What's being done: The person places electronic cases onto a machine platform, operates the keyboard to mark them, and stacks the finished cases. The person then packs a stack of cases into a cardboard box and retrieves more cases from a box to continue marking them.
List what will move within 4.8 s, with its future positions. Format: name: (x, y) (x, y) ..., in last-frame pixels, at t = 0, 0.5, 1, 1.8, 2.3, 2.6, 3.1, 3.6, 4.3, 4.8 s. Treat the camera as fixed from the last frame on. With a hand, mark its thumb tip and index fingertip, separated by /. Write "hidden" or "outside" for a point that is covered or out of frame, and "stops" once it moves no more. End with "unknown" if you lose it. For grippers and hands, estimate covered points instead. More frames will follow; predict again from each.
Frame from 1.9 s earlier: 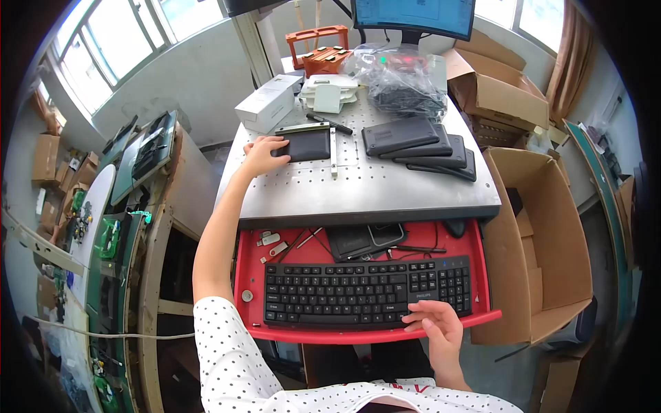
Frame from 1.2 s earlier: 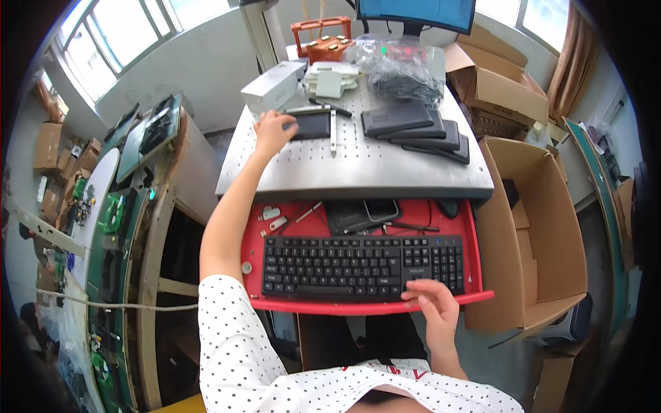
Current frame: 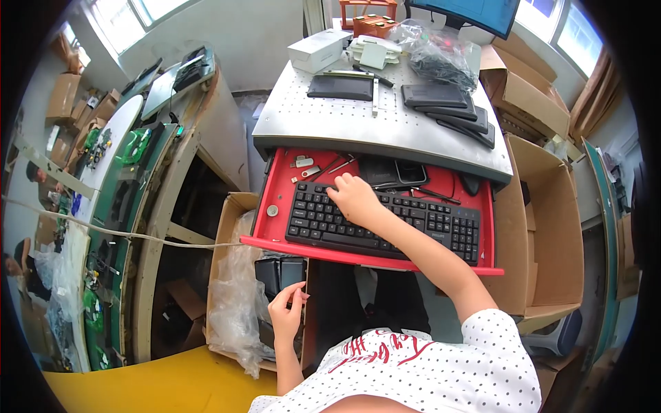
black plastic case: hidden hidden hidden hidden hidden hidden (268, 280) (272, 310) (359, 282) (378, 304)
left hand: (298, 291)/(302, 284) (299, 294)/(304, 289) (294, 290)/(297, 284) (287, 285)/(290, 278) (316, 278)/(279, 259) (280, 294)/(274, 286) (297, 306)/(287, 299) (263, 322)/(250, 321) (331, 341)/(312, 300) (341, 299)/(334, 270)
right hand: (340, 201)/(335, 194) (334, 213)/(324, 197) (367, 317)/(353, 318) (385, 281)/(375, 280) (393, 277)/(378, 277) (395, 276)/(379, 275) (397, 277)/(381, 274) (395, 277)/(380, 272) (378, 279)/(367, 263) (416, 291)/(391, 277)

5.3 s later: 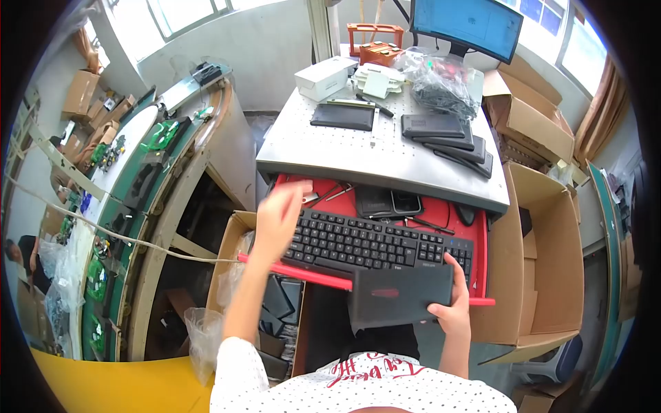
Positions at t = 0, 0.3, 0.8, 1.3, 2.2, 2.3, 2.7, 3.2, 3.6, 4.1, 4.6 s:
black plastic case: (343, 117) (347, 117) (333, 142) (354, 141) (434, 122) stops
black plastic case: (403, 295) (424, 294) (429, 290) (441, 293) (445, 260) (449, 250) (360, 198) (335, 117) (346, 118) stops
left hand: (301, 193)/(306, 186) (330, 121)/(326, 111) (317, 172)/(320, 147) (315, 156)/(329, 139) (412, 151)/(415, 139) (389, 184)/(396, 182) (313, 204)/(308, 192) (308, 111)/(304, 110) (332, 122)/(322, 112) (342, 128)/(339, 120) (344, 128)/(344, 118)
right hand: (429, 308)/(448, 254) (448, 307)/(472, 258) (453, 304)/(478, 258) (463, 309)/(486, 264) (467, 279)/(495, 242) (468, 268)/(496, 233) (427, 242)/(446, 207) (437, 282)/(445, 251) (436, 282)/(440, 251) (435, 281)/(439, 254) (428, 283)/(429, 257)

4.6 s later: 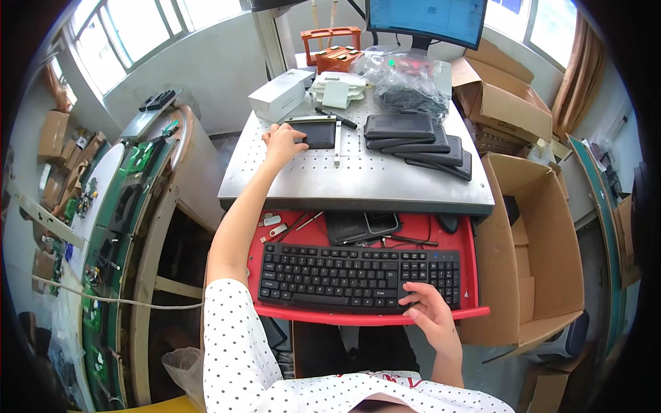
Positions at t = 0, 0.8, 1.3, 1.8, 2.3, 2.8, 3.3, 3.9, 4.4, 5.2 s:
black plastic case: (400, 125) (400, 125) (400, 125) (400, 125) (416, 126) (439, 136) (445, 139) (435, 138) (432, 133) (429, 143)
stack of black plastic cases: (421, 147) (421, 147) (421, 147) (421, 147) (432, 147) (441, 149) (443, 155) (440, 163) (434, 156) (432, 169)
left hand: (304, 149)/(303, 138) (306, 350)/(309, 342) (278, 346)/(282, 340) (279, 352)/(283, 346) (286, 348)/(290, 343) (410, 136)/(399, 114) (416, 143)/(411, 135) (432, 144)/(403, 125) (424, 131)/(408, 132) (421, 156)/(406, 158)
right hand: (410, 315)/(409, 287) (326, 263)/(312, 255) (311, 263)/(299, 257) (361, 186)/(358, 178) (379, 151)/(379, 138) (407, 162)/(424, 136) (471, 139)/(488, 139) (458, 147)/(473, 141) (458, 143)/(468, 147) (457, 153)/(470, 155)

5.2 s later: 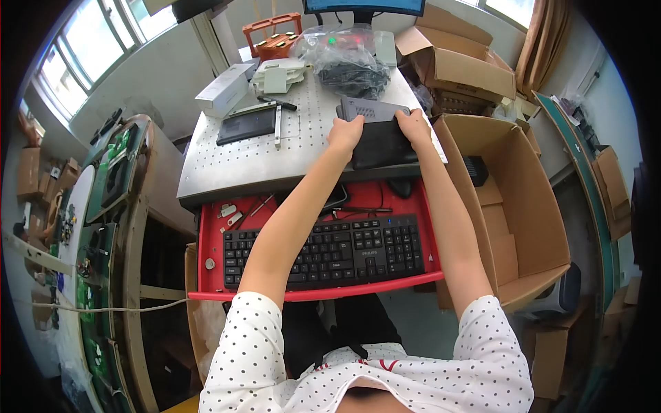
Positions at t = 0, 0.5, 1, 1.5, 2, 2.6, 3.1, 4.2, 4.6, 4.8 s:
black plastic case: (375, 110) (365, 127) (363, 130) (368, 104) hidden hidden hidden hidden hidden hidden
black plastic case: (247, 126) (247, 126) (247, 126) (247, 126) (247, 126) (248, 125) (238, 161) (355, 133) stops
stack of black plastic cases: (378, 134) (372, 151) (369, 153) (368, 120) (364, 132) (360, 132) (360, 132) (356, 120) (355, 122) (361, 123)
left hand: (358, 122)/(346, 127) (351, 140)/(337, 146) (353, 147)/(325, 144) (347, 124)/(319, 86) (338, 123)/(320, 115) (223, 133)/(226, 122) (221, 202)/(224, 176) (329, 157)/(330, 142) (334, 142)/(296, 114) (337, 120)/(315, 99)
right hand: (396, 113)/(414, 115) (392, 125)/(404, 127) (388, 121)/(395, 131) (402, 99)/(410, 84) (391, 113)/(395, 103) (388, 110)/(391, 109) (388, 109)/(391, 109) (390, 96)/(384, 98) stops

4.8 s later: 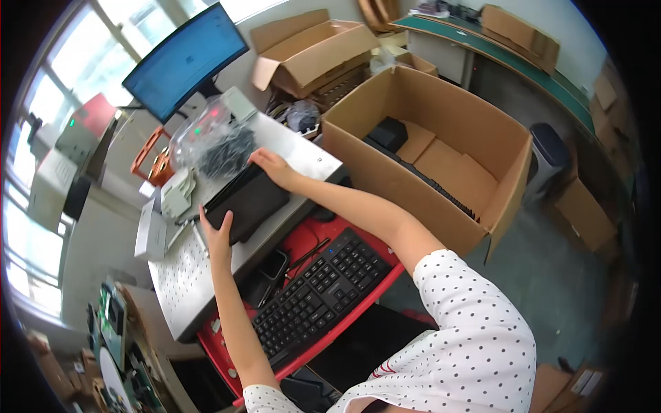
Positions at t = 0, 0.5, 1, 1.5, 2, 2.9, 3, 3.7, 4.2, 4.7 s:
black plastic case: (251, 205) (242, 196) (246, 197) (246, 205) (254, 203) (230, 180) (233, 181) hidden hidden hidden
stack of black plastic cases: (246, 201) (239, 191) (241, 193) (238, 197) (246, 192) (224, 177) (227, 178) (308, 178) (501, 123) (420, 121)
left hand: (229, 213)/(206, 204) (232, 209)/(196, 196) (240, 219)/(207, 212) (241, 225)/(198, 221) (243, 220)/(220, 205) (213, 187)/(176, 164) (218, 179)/(177, 154) (327, 230)/(244, 181) (518, 121)/(475, 57) (425, 127)/(406, 103)
right hand: (254, 156)/(251, 162) (254, 146)/(251, 160) (264, 141)/(256, 159) (257, 139)/(255, 158) (247, 142)/(247, 153) (238, 192)/(222, 163) (242, 193)/(225, 162) (329, 233)/(310, 181) (516, 120)/(507, 108) (426, 128)/(425, 127)

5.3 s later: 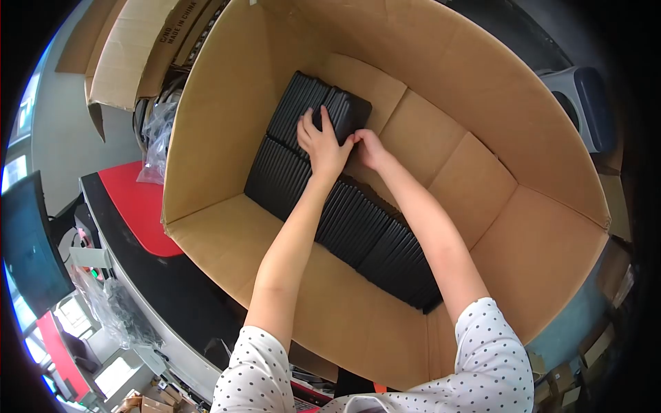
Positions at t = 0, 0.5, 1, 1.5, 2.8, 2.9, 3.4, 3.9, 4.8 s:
left hand: (349, 137)/(318, 107) (356, 140)/(324, 109) (348, 154)/(340, 119) (355, 161)/(342, 123) (185, 278)/(178, 257) (175, 287)/(168, 270) outside outside (306, 369)/(306, 375)
right hand: (354, 140)/(352, 136) (362, 109)/(375, 108) (362, 94)/(357, 93) (370, 90)/(365, 90) (357, 115)/(362, 117) (361, 117)/(365, 120) (235, 250)/(229, 224) outside (326, 409)/(322, 403)

